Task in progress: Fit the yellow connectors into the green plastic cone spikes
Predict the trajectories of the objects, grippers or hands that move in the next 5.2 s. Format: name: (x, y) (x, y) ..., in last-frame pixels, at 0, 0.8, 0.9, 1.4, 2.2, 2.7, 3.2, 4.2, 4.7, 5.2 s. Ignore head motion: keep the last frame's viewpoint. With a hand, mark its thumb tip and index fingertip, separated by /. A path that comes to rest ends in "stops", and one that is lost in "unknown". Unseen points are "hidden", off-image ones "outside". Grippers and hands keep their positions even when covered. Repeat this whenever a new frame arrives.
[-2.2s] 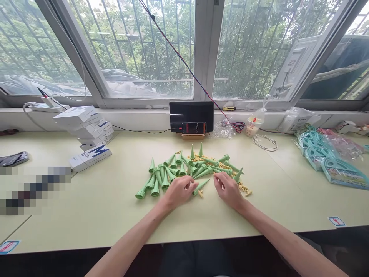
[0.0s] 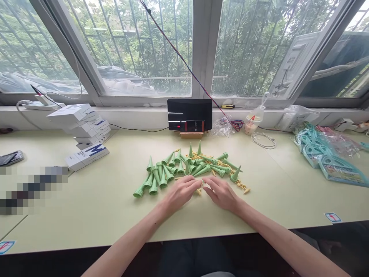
green plastic cone spike: (202, 182) (202, 182) (202, 182) (201, 184) (197, 186) (195, 180) (192, 175) (188, 167) (189, 170) (190, 172)
small yellow connector: (198, 192) (198, 192) (198, 192) (198, 192) (198, 192) (197, 187) (196, 180) (195, 173) (197, 176) (197, 177)
left hand: (197, 186)/(201, 188) (198, 187)/(201, 190) (198, 185)/(200, 188) (196, 183)/(197, 186) (200, 188)/(193, 191) (197, 183)/(193, 185) (194, 177)/(193, 175) (194, 176)/(190, 177) (196, 179)/(194, 181) (197, 180)/(192, 183)
right hand: (206, 188)/(200, 181) (207, 187)/(205, 190) (208, 186)/(205, 188) (208, 184)/(207, 187) (209, 183)/(206, 185) (210, 182)/(208, 182) (209, 182)/(206, 182) (205, 175)/(201, 175) (204, 177)/(200, 176) (203, 178)/(199, 177)

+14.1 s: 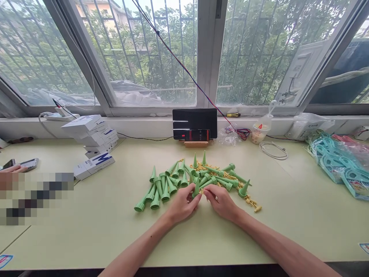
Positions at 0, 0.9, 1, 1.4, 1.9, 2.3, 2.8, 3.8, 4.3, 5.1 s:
left hand: (201, 195)/(195, 199) (201, 195)/(192, 199) (201, 196)/(192, 200) (201, 195)/(195, 199) (202, 195)/(196, 198) (202, 194)/(193, 199) (202, 195)/(194, 200) (203, 196)/(196, 200) (203, 193)/(201, 194) (201, 194)/(202, 195)

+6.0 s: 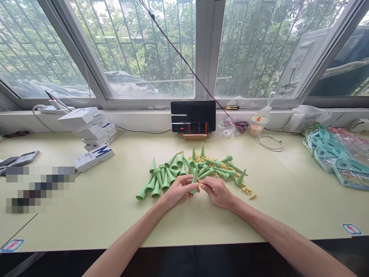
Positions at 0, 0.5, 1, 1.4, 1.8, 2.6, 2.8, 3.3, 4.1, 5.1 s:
green plastic cone spike: (194, 183) (194, 182) (197, 182) (199, 180) (201, 186) (202, 189) (203, 198) (251, 167) (239, 158) (238, 157)
left hand: (199, 184)/(200, 186) (200, 184)/(201, 186) (200, 183)/(202, 183) (202, 188)/(200, 188) (202, 193)/(203, 192) (197, 182)/(192, 192) (197, 183)/(189, 193) (197, 183)/(188, 193) (197, 185)/(195, 192) (195, 185)/(194, 192)
right hand: (203, 185)/(202, 192) (203, 185)/(203, 193) (203, 186)/(205, 192) (207, 178)/(205, 176) (203, 185)/(202, 186) (204, 184)/(204, 186) (206, 194)/(206, 198) (251, 167)/(250, 165) (239, 155)/(241, 159) (238, 154)/(240, 153)

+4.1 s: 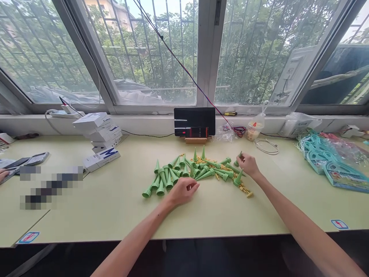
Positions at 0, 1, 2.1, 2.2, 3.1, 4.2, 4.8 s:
green plastic cone spike: (238, 178) (238, 178) (238, 179) (238, 179) (203, 177) (199, 176) (201, 179)
left hand: (198, 184)/(197, 191) (197, 185)/(196, 191) (197, 185)/(196, 191) (198, 185)/(197, 191) (198, 181)/(199, 186) (200, 182)/(201, 179) (202, 184)/(203, 182)
right hand: (237, 157)/(240, 161) (237, 156)/(239, 156) (236, 178)/(237, 180) (236, 178)/(239, 181) (201, 176)/(207, 182) (201, 177)/(198, 173) (201, 177)/(200, 177)

